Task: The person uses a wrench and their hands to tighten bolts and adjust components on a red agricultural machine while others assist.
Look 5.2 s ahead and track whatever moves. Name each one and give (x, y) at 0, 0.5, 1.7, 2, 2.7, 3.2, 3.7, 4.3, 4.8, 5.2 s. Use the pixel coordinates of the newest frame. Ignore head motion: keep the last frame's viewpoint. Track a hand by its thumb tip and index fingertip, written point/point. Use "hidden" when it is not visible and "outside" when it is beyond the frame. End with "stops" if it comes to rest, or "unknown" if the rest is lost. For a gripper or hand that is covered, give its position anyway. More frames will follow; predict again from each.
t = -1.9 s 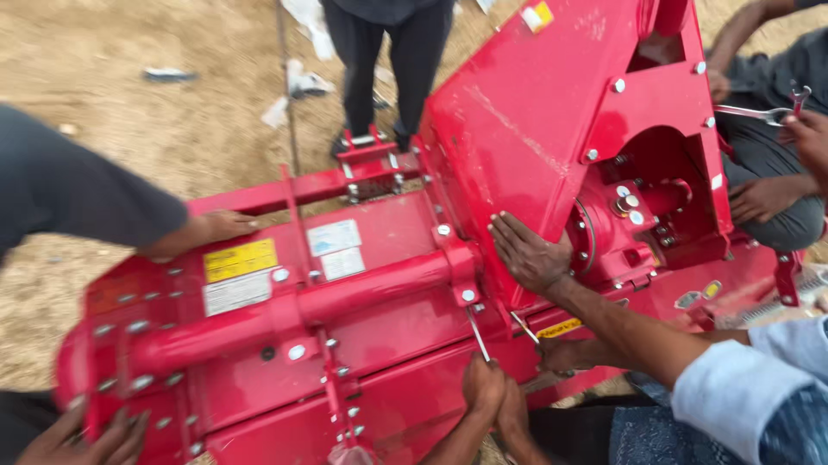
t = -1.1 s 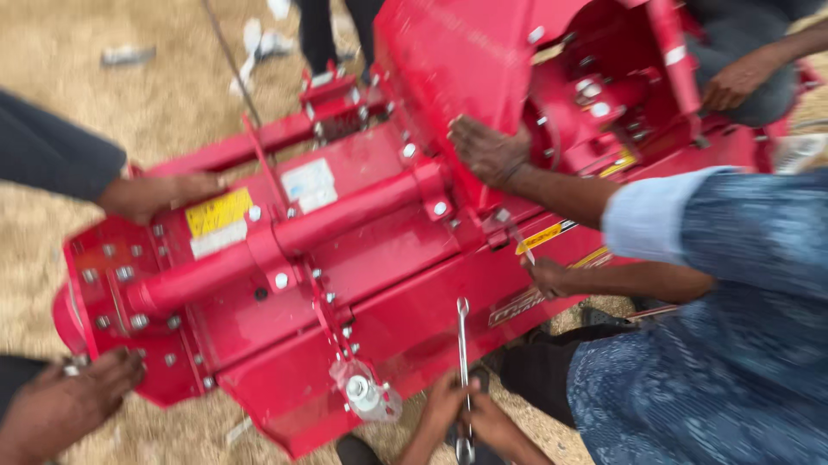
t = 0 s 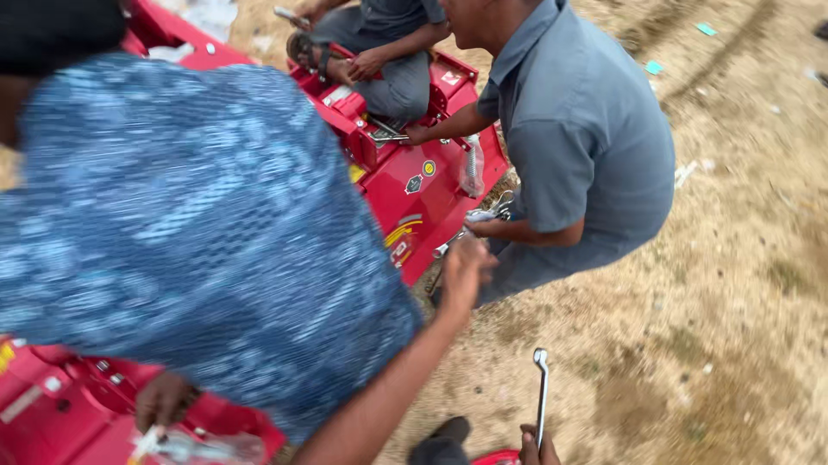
silver double-ended ring wrench: (541, 416) (569, 284) (513, 101) (460, 112) (404, 134) (422, 113) (408, 130) (419, 126) (408, 130) (415, 134)
left hand: (477, 250)/(476, 242) (461, 198)/(454, 195) (385, 116)/(380, 120) (358, 125)/(356, 132) (358, 132)/(355, 136) (402, 71)/(394, 70) (375, 86)/(351, 68) (365, 85)/(352, 68) stops
right hand: (524, 422)/(523, 415) (564, 290)/(555, 294) (508, 101)/(506, 106) (449, 109)/(448, 113) (401, 131)/(394, 125) (398, 111)/(395, 120) (405, 131)/(392, 119) (405, 119)/(400, 124) stops

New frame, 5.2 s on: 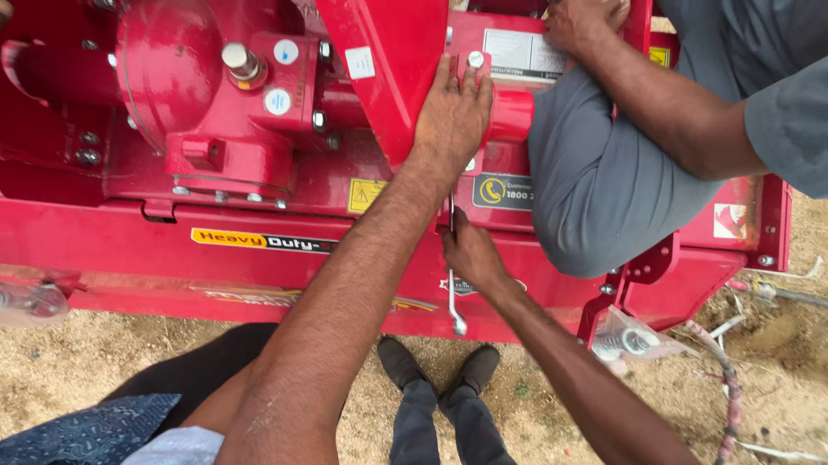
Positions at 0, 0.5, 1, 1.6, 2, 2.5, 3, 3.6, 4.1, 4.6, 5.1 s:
silver double-ended ring wrench: (452, 261) (490, 230) (448, 263) (455, 260) (483, 245) (452, 235) (445, 244) (471, 251) (478, 238) (451, 251) (482, 228)
right hand: (454, 232)/(460, 207) (464, 204)/(458, 203) (444, 247)/(452, 222) (451, 229)/(451, 218) (475, 218)/(474, 222) (448, 235)/(460, 202) (441, 240)/(461, 207) (469, 222)/(469, 217) (456, 218)/(458, 204) (446, 246)/(458, 209) (467, 200)/(460, 204)

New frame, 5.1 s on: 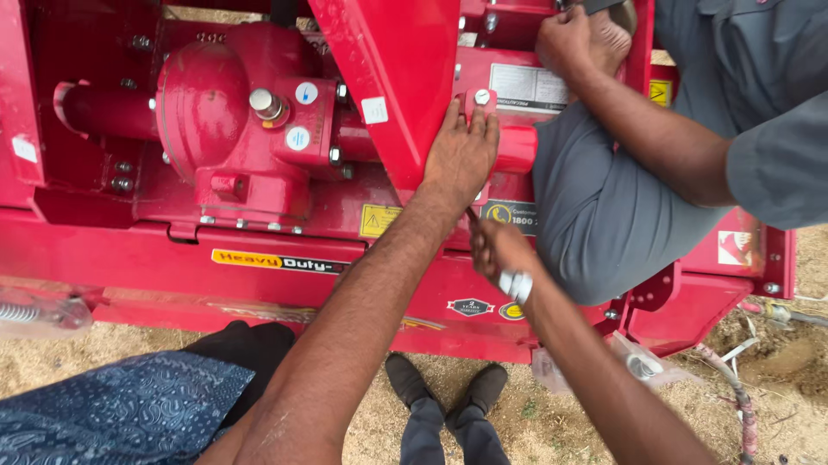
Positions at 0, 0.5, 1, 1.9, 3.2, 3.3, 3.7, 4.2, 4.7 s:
silver double-ended ring wrench: (492, 248) (461, 263) (494, 245) (489, 259) (510, 231) (506, 246) (457, 262) (505, 237) (459, 269)
left hand: (481, 149)/(494, 109) (479, 148)/(490, 112) (480, 150)/(493, 110) (474, 147)/(485, 107) (472, 140)/(451, 137) (471, 140)/(450, 138) (470, 145)/(451, 144) stops
right hand: (477, 221)/(471, 224) (453, 264)/(469, 227) (477, 215)/(475, 222) (473, 229)/(471, 234) (481, 224)/(484, 220) (488, 221)/(492, 226) (453, 261)/(466, 228) (478, 221)/(476, 225) (453, 264)/(466, 233)

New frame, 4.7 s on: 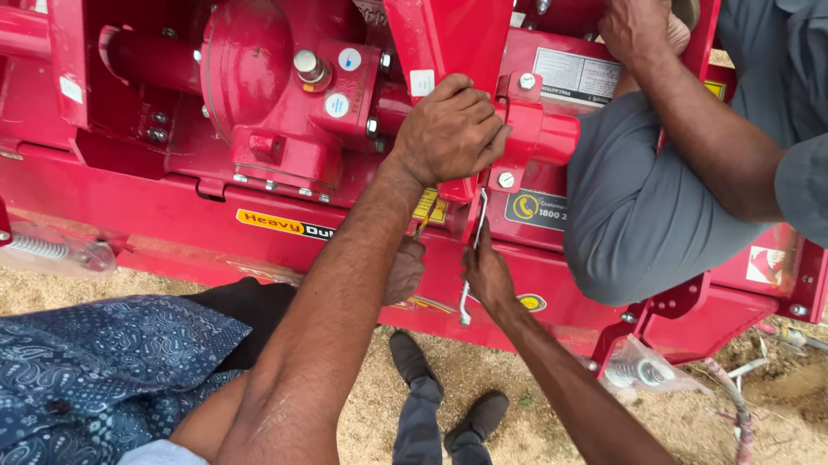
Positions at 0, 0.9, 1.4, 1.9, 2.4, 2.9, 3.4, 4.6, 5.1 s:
silver double-ended ring wrench: (474, 254) (470, 249) (516, 235) (488, 260) (480, 258) (472, 251) (476, 259) (475, 259) (487, 254)
right hand: (469, 249)/(486, 219) (465, 243)/(490, 214) (509, 207)/(508, 219) (485, 237)/(494, 213) (477, 250)/(492, 214) (467, 244)/(491, 215) (475, 241)/(494, 212) (469, 250)/(483, 221) (471, 278)/(471, 271)

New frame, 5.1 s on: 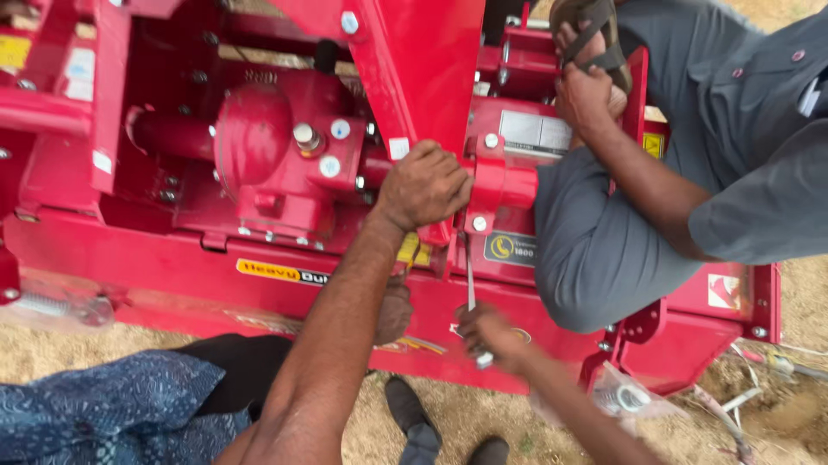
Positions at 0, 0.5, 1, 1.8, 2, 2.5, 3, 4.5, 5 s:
right hand: (457, 323)/(457, 316) (459, 323)/(459, 323) (446, 325)/(444, 320) (465, 315)/(466, 320) (450, 335)/(447, 334) (444, 324)/(444, 322) (462, 316)/(464, 316) (452, 323)/(452, 325) (446, 328)/(448, 326)

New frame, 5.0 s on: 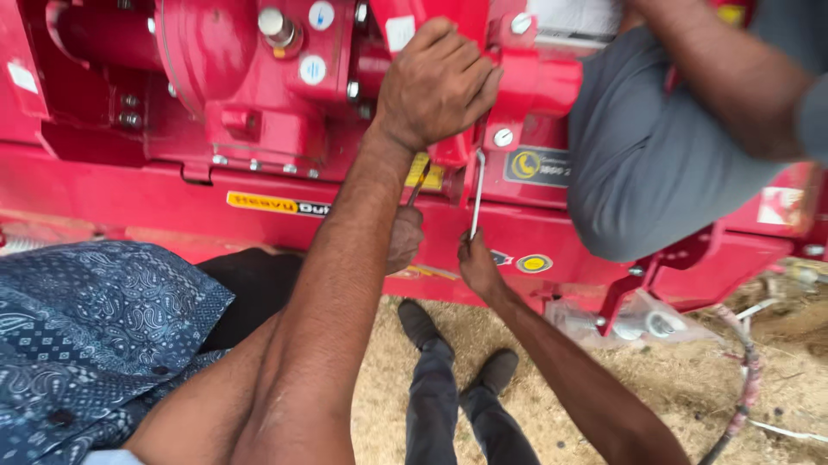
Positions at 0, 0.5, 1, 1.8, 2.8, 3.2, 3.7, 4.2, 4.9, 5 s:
silver double-ended ring wrench: (476, 209) (490, 226) (473, 203) (486, 220) (469, 207) (472, 224) (491, 218) (478, 227) (471, 203) (469, 202)
right hand: (461, 246)/(463, 243) (474, 250)/(474, 252) (457, 238)/(458, 234) (475, 243)/(473, 254) (456, 243)/(453, 244) (458, 254)/(456, 254) (479, 237)/(494, 257) (465, 266)/(465, 270) (457, 243)/(456, 240) (456, 240)/(459, 239)

